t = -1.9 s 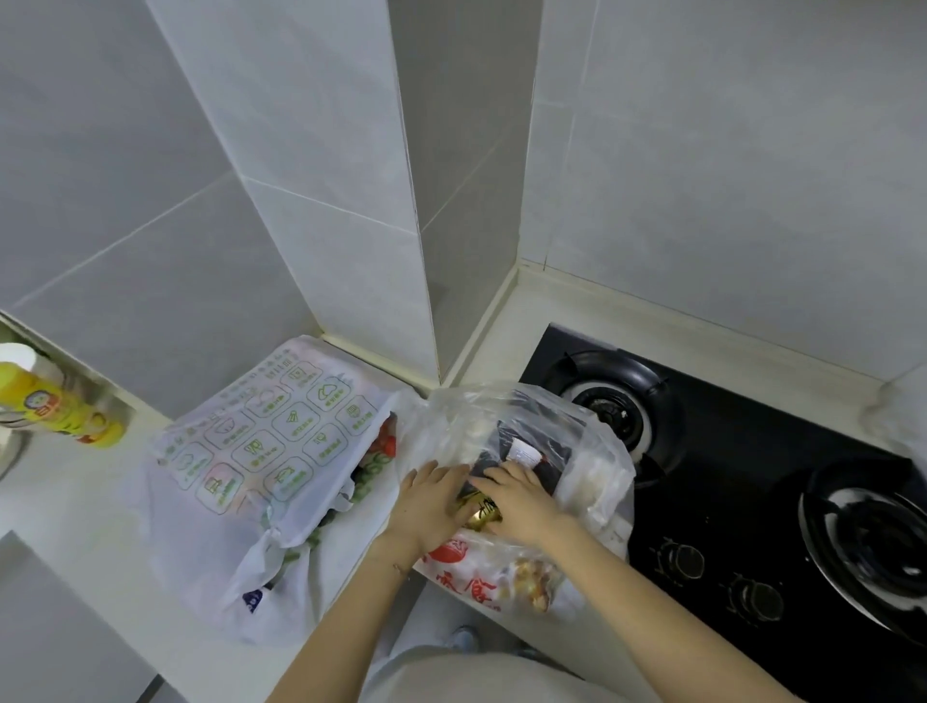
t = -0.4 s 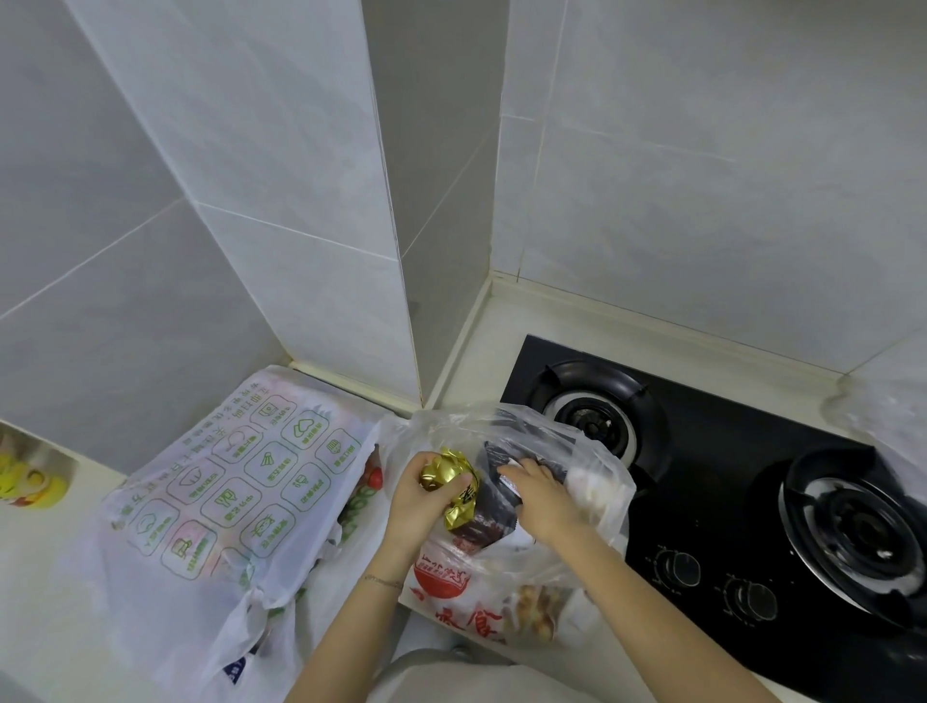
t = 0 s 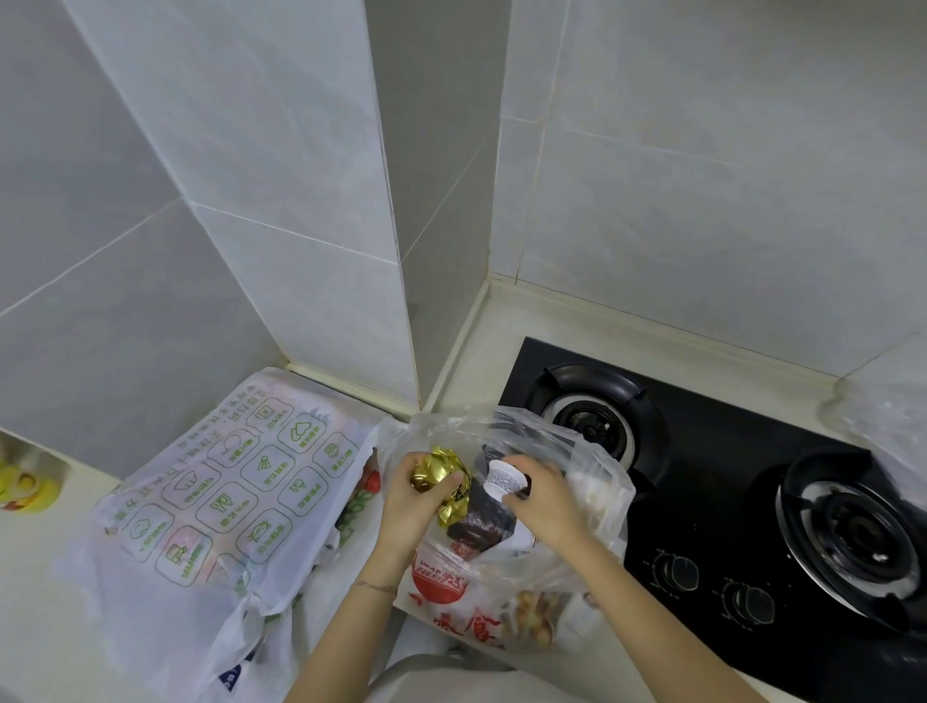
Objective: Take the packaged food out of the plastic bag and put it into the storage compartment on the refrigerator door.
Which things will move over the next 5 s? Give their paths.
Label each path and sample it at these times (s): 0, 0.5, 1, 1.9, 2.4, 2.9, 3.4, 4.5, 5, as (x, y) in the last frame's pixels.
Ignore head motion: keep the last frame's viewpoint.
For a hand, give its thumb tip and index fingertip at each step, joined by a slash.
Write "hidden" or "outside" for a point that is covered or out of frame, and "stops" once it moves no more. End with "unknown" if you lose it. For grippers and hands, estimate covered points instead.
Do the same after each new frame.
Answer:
gold foil-wrapped snack: (442, 484) (444, 477) (456, 488) (445, 534) outside hidden hidden hidden hidden
small cup with orange lid: (505, 481) (484, 476) (497, 472) (518, 517) outside outside hidden hidden hidden
left hand: (462, 477)/(444, 465) (440, 451)/(435, 460) (458, 464)/(451, 465) (455, 510)/(431, 506) outside unknown
right hand: (506, 494)/(500, 456) (486, 499)/(471, 467) (487, 494)/(504, 444) (506, 517)/(497, 489) outside outside unknown

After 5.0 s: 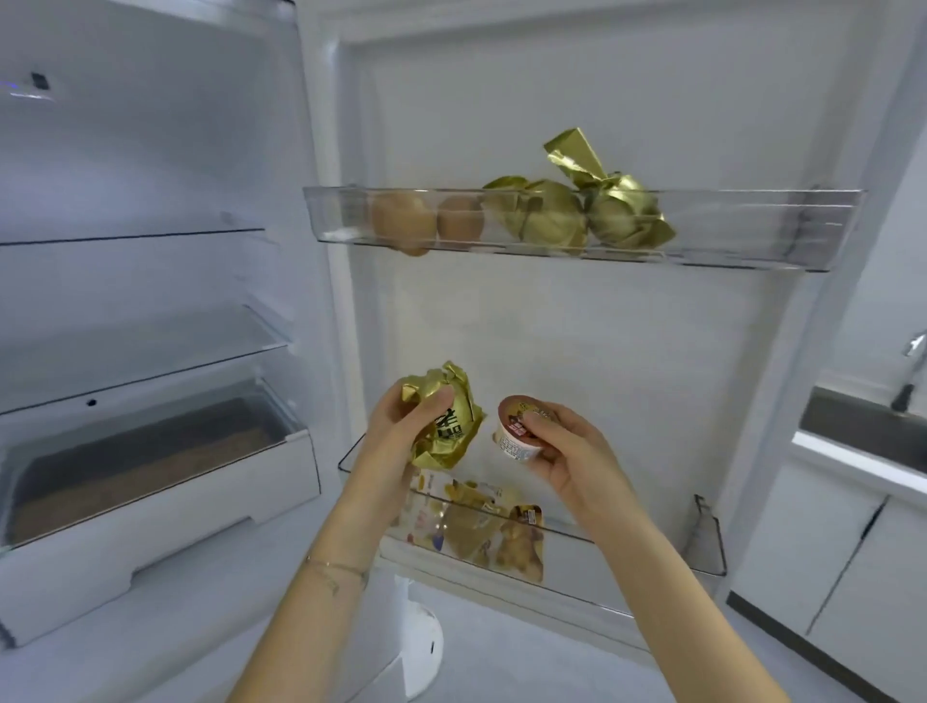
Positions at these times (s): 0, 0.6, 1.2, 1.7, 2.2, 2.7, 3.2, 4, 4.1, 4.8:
gold foil-wrapped snack: (445, 416) (487, 380) (493, 240) (523, 62) (514, 151) (501, 172) (533, 172) (488, 170) (488, 170) hidden
small cup with orange lid: (524, 428) (578, 383) (607, 252) (711, 105) (698, 169) (716, 179) (697, 225) (712, 233) stops
left hand: (465, 393)/(448, 389) (482, 362)/(506, 352) (480, 205)/(485, 187) (545, 44)/outside (530, 116)/(512, 103) (529, 148)/(510, 146) (590, 149)/(582, 105) (597, 402)/(596, 332) (610, 413)/(608, 340) outside
right hand: (522, 418)/(514, 409) (557, 377)/(564, 361) (591, 236)/(611, 215) (681, 59)/(726, 57) (665, 124)/(717, 110) (690, 134)/(728, 179) (698, 174)/(761, 184) (664, 245)/(740, 142) (680, 298)/(768, 183) outside

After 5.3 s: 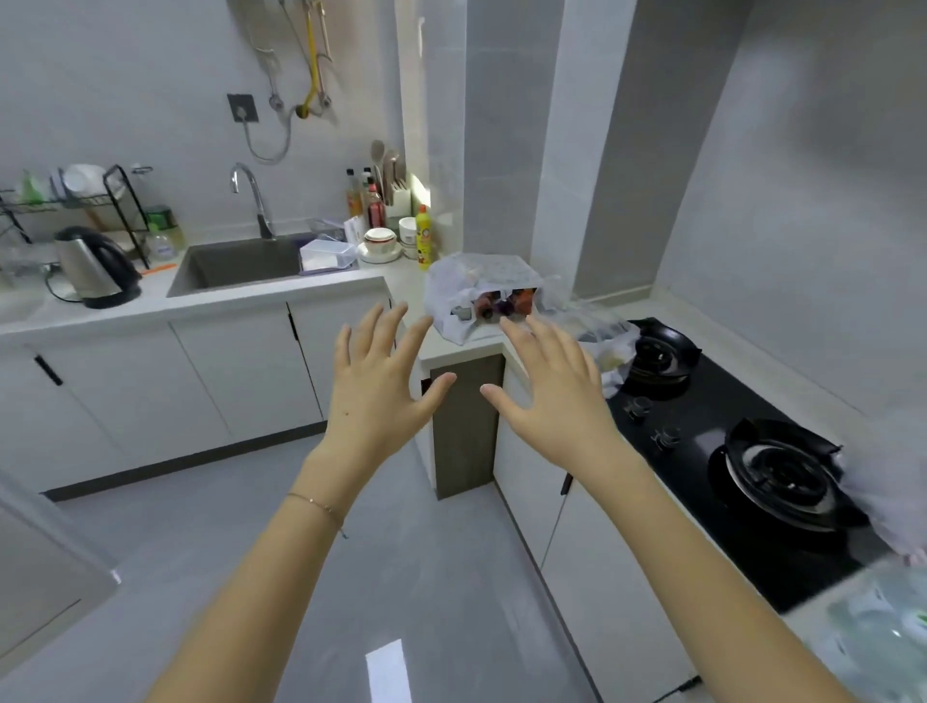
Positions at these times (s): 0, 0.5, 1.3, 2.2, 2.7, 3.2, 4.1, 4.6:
long white stick packet: hidden hidden hidden hidden (578, 345) (578, 302) (597, 308) (606, 328)
yellow and white snack pouch: hidden hidden hidden hidden hidden (570, 323) (614, 345) (620, 349)
left hand: (450, 371)/(427, 318) (518, 326)/(511, 290) (560, 292)/(558, 277) (572, 337)/(580, 329) (568, 330)/(573, 327) (581, 309)/(587, 308) (597, 306)/(605, 305) (602, 324)/(613, 324)
right hand: (486, 379)/(505, 312) (550, 342)/(566, 306) (580, 314)/(595, 297) (582, 343)/(589, 345) (578, 344)/(584, 345) (586, 293)/(591, 297) (607, 341)/(615, 343) (616, 343)/(635, 347)

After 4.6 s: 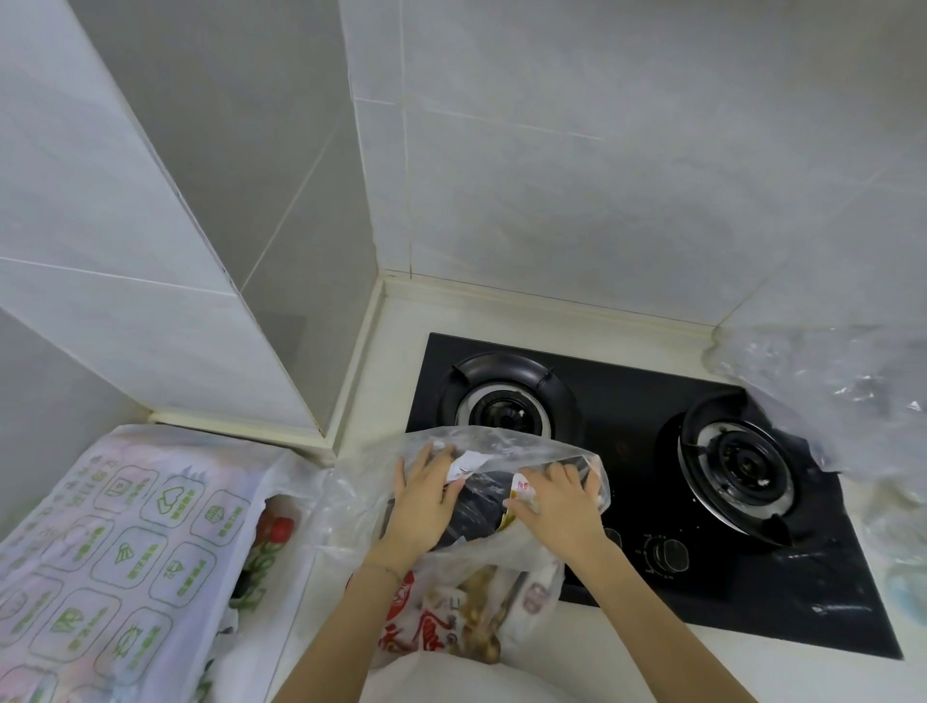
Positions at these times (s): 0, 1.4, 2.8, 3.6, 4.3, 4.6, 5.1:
long white stick packet: (462, 470) (453, 480) (370, 485) (425, 665) hidden hidden hidden
yellow and white snack pouch: (519, 494) (487, 492) (444, 447) (506, 562) outside hidden hidden
clear plastic bag with red print: (466, 536) (442, 546) (427, 557) stops
left hand: (453, 472)/(456, 447) (458, 489)/(468, 471) (393, 470)/(386, 462) (451, 636)/(438, 636) unknown
right hand: (509, 494)/(522, 460) (488, 471)/(484, 476) (434, 455)/(440, 432) (507, 555)/(489, 554) unknown

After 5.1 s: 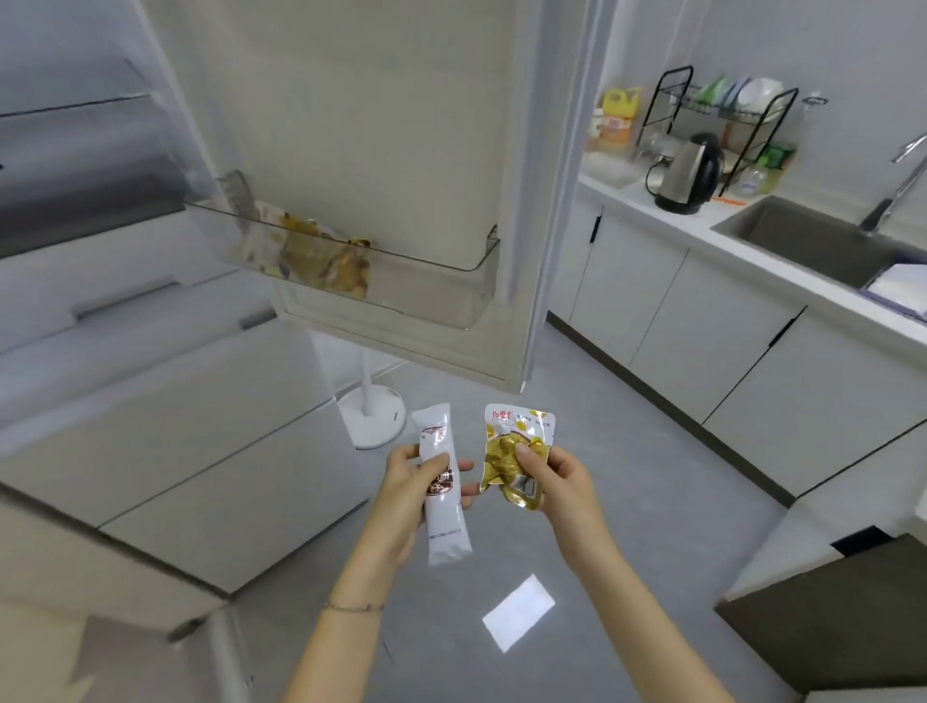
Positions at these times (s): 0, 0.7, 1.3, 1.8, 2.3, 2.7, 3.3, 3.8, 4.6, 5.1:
long white stick packet: (440, 483) (267, 340) (212, 170) (262, 161) (278, 199) (299, 209) (299, 209) hidden hidden hidden
yellow and white snack pouch: (516, 455) (336, 288) (311, 163) (308, 194) (318, 241) (323, 248) (323, 248) hidden hidden hidden
left hand: (445, 455)/(439, 448) (274, 314)/(259, 304) (220, 154)/(211, 138) (263, 162)/(257, 143) (273, 196)/(284, 190) (263, 155)/(282, 140) (527, 290)/(560, 225) (910, 550)/outside outside outside
right hand: (516, 450)/(507, 452) (333, 281)/(325, 281) (317, 160)/(300, 154) (315, 196)/(317, 190) (330, 225)/(331, 236) (343, 215)/(356, 196) (571, 362)/(640, 309) outside outside outside

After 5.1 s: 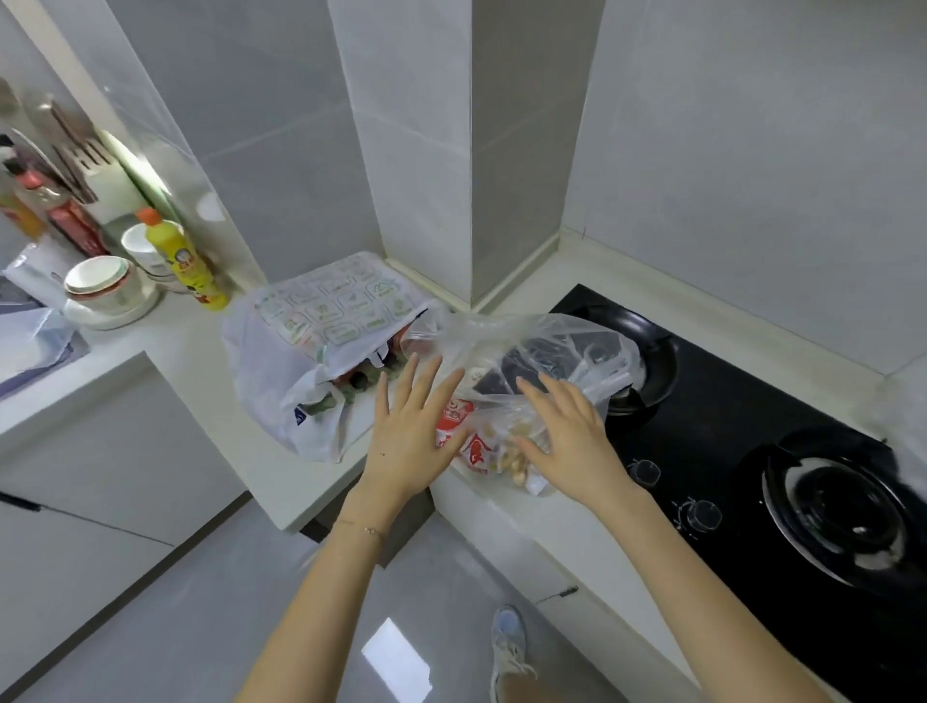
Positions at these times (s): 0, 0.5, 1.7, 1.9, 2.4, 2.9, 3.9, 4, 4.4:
yellow and white snack pouch: hidden hidden (508, 411) (499, 413) (512, 404) (504, 371) (463, 362) (460, 361) (472, 354)
long white stick packet: hidden hidden hidden hidden hidden hidden (489, 421) (493, 412) (520, 353)
left hand: (471, 419)/(458, 368) (499, 369)/(490, 343) (491, 395)/(502, 396) (489, 399)/(498, 392) (481, 389)/(486, 380) (512, 384)/(507, 366) (473, 358)/(467, 360) (471, 355)/(466, 357) (481, 347)/(481, 347)
right hand: (514, 431)/(523, 373) (537, 367)/(542, 329) (517, 413)/(516, 391) (502, 412)/(499, 391) (516, 391)/(520, 393) (508, 356)/(510, 354) (497, 414)/(497, 415) (503, 403)/(500, 404) (529, 354)/(533, 354)

